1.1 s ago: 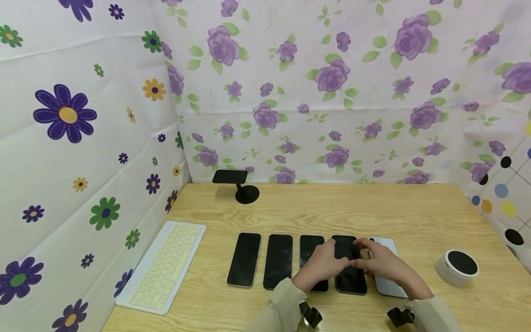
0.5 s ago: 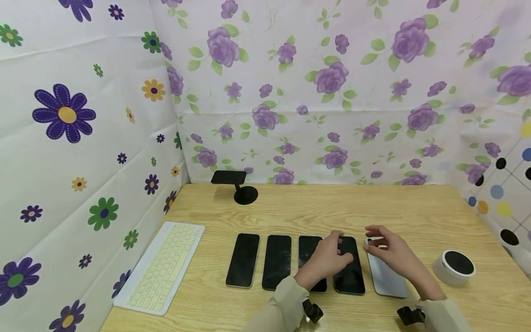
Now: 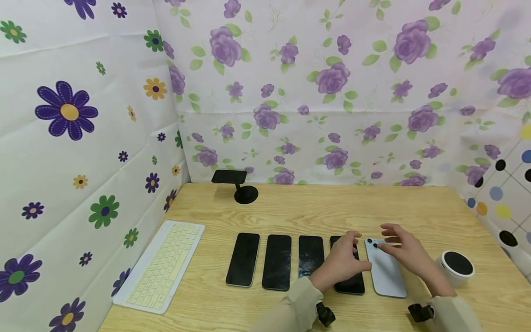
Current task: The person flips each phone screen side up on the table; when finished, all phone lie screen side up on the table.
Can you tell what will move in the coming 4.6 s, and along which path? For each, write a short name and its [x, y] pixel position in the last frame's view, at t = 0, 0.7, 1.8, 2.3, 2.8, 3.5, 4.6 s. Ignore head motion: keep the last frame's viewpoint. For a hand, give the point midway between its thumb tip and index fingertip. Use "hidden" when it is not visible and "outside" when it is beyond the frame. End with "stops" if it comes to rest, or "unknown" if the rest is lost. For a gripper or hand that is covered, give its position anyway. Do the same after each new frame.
light blue smartphone: [386, 267] [386, 267] [386, 267] [388, 267] [389, 268] [389, 265] [377, 261]
left hand: [361, 246] [380, 265] [383, 276] [384, 276] [385, 274] [383, 257] [374, 254]
right hand: [372, 232] [375, 238] [377, 235] [380, 232] [386, 230] [388, 227] [370, 240]

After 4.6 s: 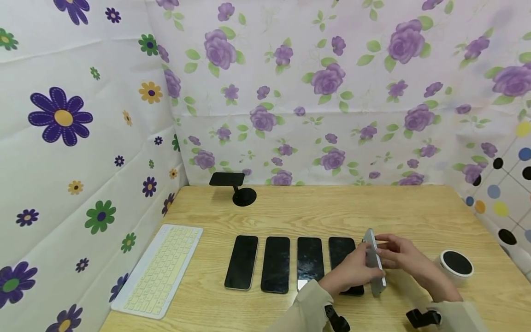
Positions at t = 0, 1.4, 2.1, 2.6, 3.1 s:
left hand: [372, 254] [364, 260] [361, 252] [365, 254] [361, 247]
right hand: [368, 240] [373, 252] [375, 253] [374, 250] [375, 234]

